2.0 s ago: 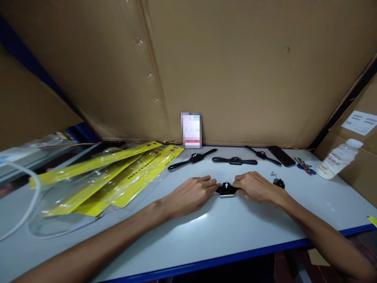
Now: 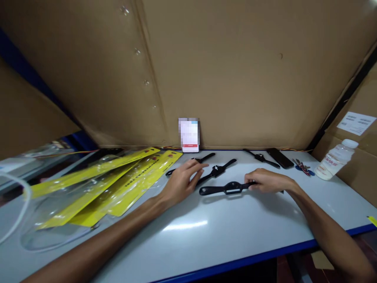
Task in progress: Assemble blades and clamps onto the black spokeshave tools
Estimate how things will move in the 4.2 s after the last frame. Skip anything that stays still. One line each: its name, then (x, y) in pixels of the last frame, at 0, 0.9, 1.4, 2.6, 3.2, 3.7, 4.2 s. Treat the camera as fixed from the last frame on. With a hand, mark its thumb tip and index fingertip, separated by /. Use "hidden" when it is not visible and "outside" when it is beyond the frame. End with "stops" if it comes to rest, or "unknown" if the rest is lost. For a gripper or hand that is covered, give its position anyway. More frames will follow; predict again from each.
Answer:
black spokeshave: (233, 188) (231, 192) stops
gray slotted metal blade: hidden (272, 187) (238, 185) (240, 183) (239, 183) (246, 174) (233, 188)
small black clamp plate: hidden (272, 183) (240, 182) (248, 177) hidden hidden hidden
small silver thumbscrew: hidden (269, 174) (244, 173) (238, 177) (238, 177) (238, 177) hidden
left hand: (205, 171)/(211, 167) (215, 196)/(221, 194) (216, 198)/(223, 196) (216, 199)/(222, 195) (217, 197)/(223, 196) (214, 197)/(220, 196) (213, 197)/(220, 194)
right hand: (253, 188)/(250, 189) (268, 187)/(266, 177) (242, 182)/(236, 177) (250, 175)/(248, 175) (241, 189)/(241, 181) (247, 174)/(247, 176) (235, 183)/(236, 185)

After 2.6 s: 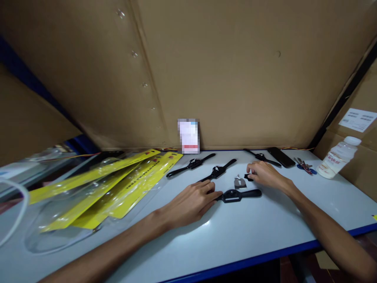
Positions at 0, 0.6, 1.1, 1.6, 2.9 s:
gray slotted metal blade: (240, 183) (239, 183) (246, 174) (233, 188) (232, 190)
right hand: (250, 175)/(248, 175) (241, 190)/(241, 181) (247, 174)/(246, 176) (234, 183)/(235, 186) (234, 185)/(234, 187)

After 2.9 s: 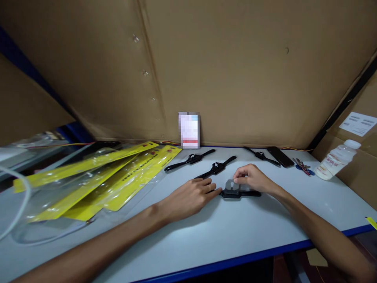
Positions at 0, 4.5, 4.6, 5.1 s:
left hand: (210, 195)/(220, 191) (207, 227)/(216, 219) (217, 205)/(220, 199) (216, 199)/(217, 197)
right hand: (234, 182)/(234, 184) (258, 158)/(260, 160) (256, 171)/(254, 168) (250, 176)/(254, 175)

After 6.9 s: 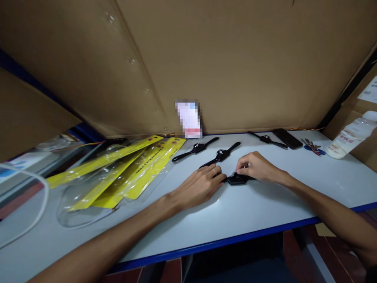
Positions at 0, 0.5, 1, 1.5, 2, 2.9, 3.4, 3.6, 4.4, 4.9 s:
small silver thumbscrew: (243, 159) (243, 159) (242, 161) (237, 172) (236, 173) hidden hidden hidden (238, 175) (237, 176)
right hand: (240, 170)/(237, 173) (247, 148)/(246, 149) (245, 161)/(244, 163) (243, 171)/(243, 174) (245, 168)/(242, 175) (235, 172)/(238, 177) (240, 173)/(239, 173) (240, 173)/(239, 174) (241, 174)/(235, 173) (236, 168)/(242, 174)

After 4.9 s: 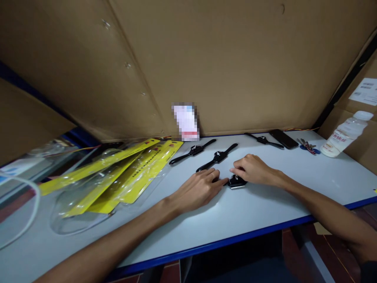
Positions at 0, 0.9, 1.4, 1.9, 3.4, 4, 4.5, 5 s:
small black clamp plate: (237, 181) (237, 181) (233, 183) (233, 182) (232, 181) (231, 181) (229, 182) (227, 181)
right hand: (233, 169)/(239, 175) (236, 176)/(234, 174) (249, 181)/(247, 185) (248, 178)/(245, 183) (247, 179)/(245, 182) (248, 178)/(244, 181) (234, 178)/(227, 177) (234, 179)/(233, 179)

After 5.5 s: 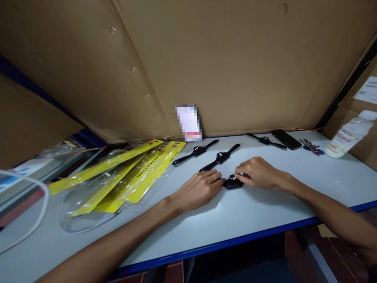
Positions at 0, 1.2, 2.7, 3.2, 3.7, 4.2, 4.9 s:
left hand: (223, 185)/(225, 183) (223, 185)/(225, 181) (224, 187)/(227, 181) (225, 188)/(227, 177) (226, 189)/(230, 176) (227, 188)/(229, 177) (227, 188)/(223, 184)
right hand: (237, 176)/(242, 184) (237, 176)/(241, 183) (250, 180)/(248, 180) (248, 179)/(246, 182) (247, 179)/(241, 181) (244, 178)/(242, 180) (240, 179)/(239, 184)

